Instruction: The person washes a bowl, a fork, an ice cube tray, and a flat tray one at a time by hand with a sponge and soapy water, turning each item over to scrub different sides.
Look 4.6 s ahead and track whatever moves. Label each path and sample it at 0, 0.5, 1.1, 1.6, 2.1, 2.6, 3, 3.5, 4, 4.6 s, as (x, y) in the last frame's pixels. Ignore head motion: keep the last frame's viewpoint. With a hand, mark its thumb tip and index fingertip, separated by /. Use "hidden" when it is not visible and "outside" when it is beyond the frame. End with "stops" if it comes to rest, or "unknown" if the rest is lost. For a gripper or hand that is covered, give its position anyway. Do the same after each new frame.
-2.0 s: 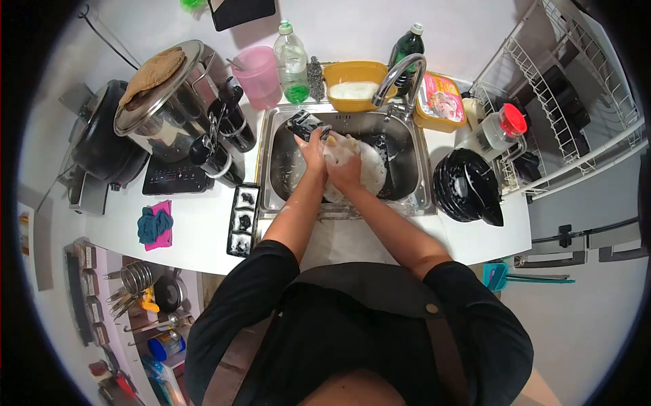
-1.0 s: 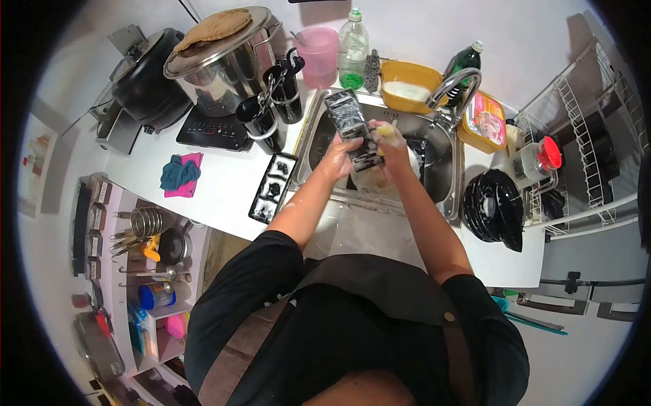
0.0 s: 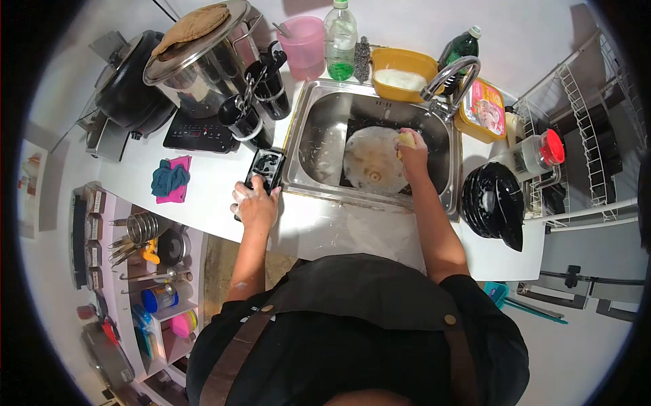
yellow soapy sponge: (405, 142) (421, 157) (426, 168) (423, 167) (422, 166) (393, 152) (350, 121) (340, 106) (398, 89) (393, 105)
large flat black tray: (378, 158) (378, 158) (378, 158) (378, 159) (384, 152) (378, 147) (381, 147) (385, 148) (376, 139) (373, 147)
left hand: (278, 189)/(257, 178) (349, 170)/(347, 160) (376, 173)/(378, 159) (350, 167)/(342, 164) (358, 152)/(360, 152) (363, 147)/(366, 147) (358, 163)/(363, 153) (352, 163)/(359, 150) (353, 166)/(360, 145) (352, 174)/(362, 158)
right hand: (397, 144)/(401, 131) (413, 161)/(416, 152) (418, 168)/(422, 157) (414, 168)/(418, 158) (413, 168)/(418, 158) (405, 138)/(397, 128) (359, 122)/(354, 100) (349, 111)/(337, 91) (387, 100)/(387, 80) (379, 121)/(376, 101)

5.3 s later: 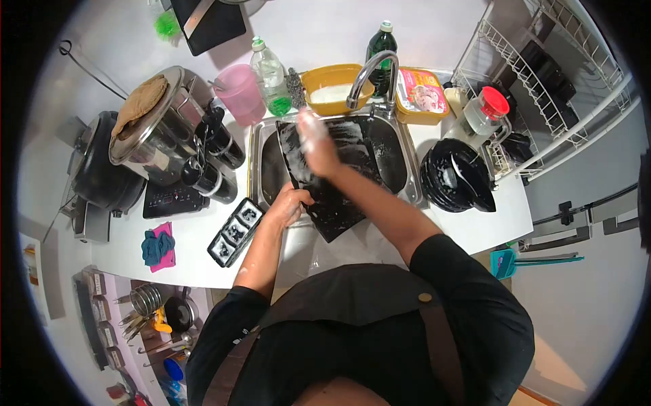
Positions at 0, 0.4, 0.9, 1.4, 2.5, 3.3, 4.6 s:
yellow soapy sponge: (308, 129) (287, 153) (335, 120) (334, 115) (278, 149) (324, 145) (345, 129)
large flat black tray: (330, 175) (322, 166) (316, 169) (317, 165) (311, 171) (295, 163) (303, 166)
left hand: (307, 198)/(312, 184) (303, 198)/(308, 174) (303, 203)/(307, 178) (313, 206)/(312, 178) (301, 205)/(300, 182) (291, 203)/(288, 175) (297, 209)/(294, 181)
right hand: (303, 140)/(297, 118) (295, 161)/(287, 137) (324, 126)/(328, 108) (322, 115)/(328, 105) (289, 158)/(279, 144) (316, 160)/(309, 143) (332, 138)/(331, 131)

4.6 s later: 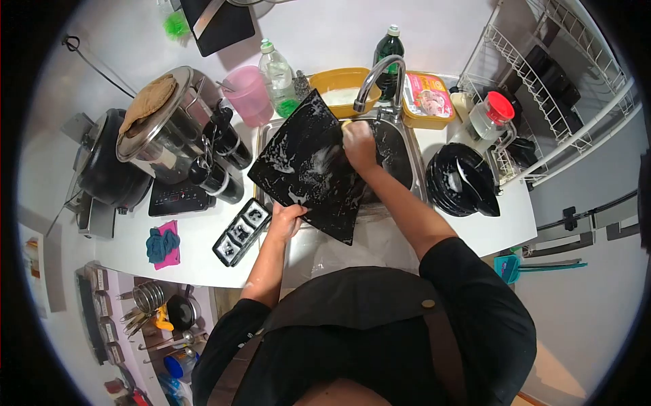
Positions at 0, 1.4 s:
yellow soapy sponge: (352, 132) (316, 134)
large flat black tray: (310, 167) (332, 187)
left hand: (303, 210)/(301, 183) (306, 197)/(313, 180)
right hand: (338, 141)/(338, 134) (308, 138)/(301, 130)

